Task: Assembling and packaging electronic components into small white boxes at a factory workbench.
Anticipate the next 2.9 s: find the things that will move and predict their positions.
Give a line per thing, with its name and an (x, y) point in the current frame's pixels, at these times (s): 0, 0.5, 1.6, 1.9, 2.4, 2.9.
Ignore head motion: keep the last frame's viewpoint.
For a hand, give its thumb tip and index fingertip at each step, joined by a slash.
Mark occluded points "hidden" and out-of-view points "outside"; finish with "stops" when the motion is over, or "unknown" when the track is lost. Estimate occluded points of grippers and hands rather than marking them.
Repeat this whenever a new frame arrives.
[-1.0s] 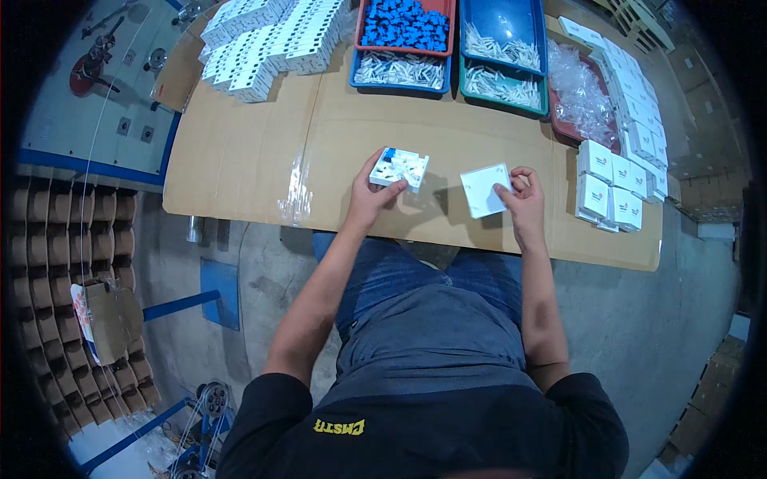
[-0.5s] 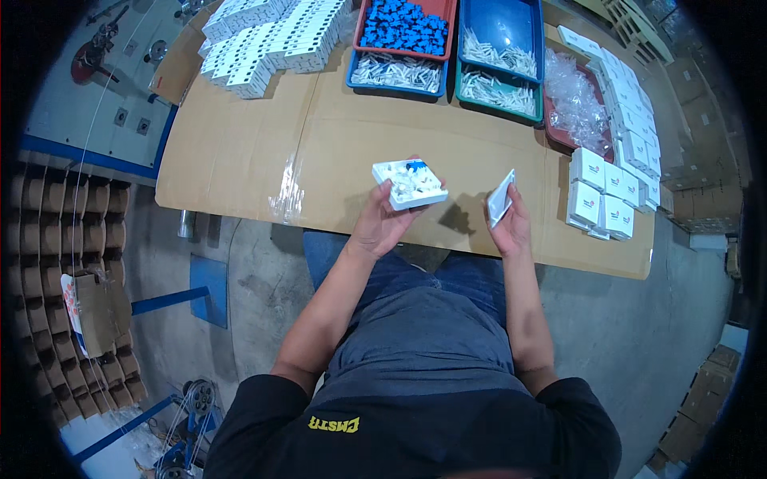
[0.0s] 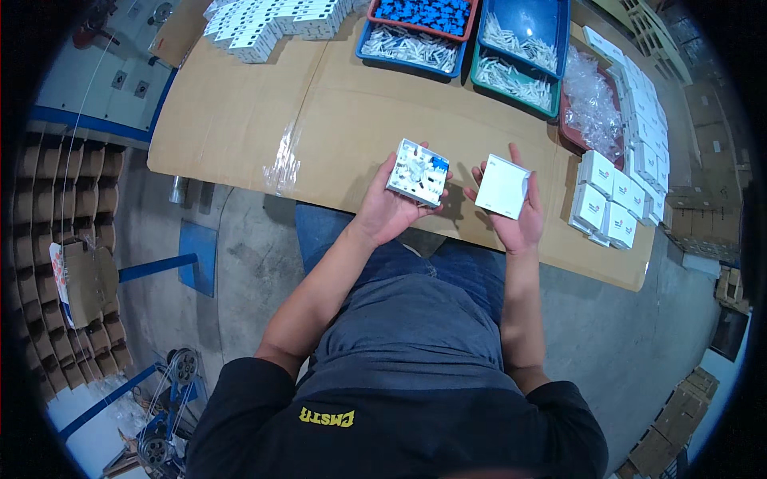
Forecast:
white plastic box base with blue connector: (418, 172) (429, 185) hidden hidden hidden (442, 187)
white square lid with logo: (502, 186) (462, 179) (429, 192) (436, 184) (436, 177) (445, 171)
left hand: (388, 150)/(429, 145) (407, 158)/(443, 158) (406, 170)/(436, 175) (416, 171)/(434, 175) (423, 178)/(419, 165) (431, 192)/(428, 168)
right hand: (533, 175)/(502, 148) (450, 197)/(465, 151) (420, 222)/(420, 173) (422, 212)/(432, 160) (433, 199)/(468, 150) (456, 194)/(458, 173)

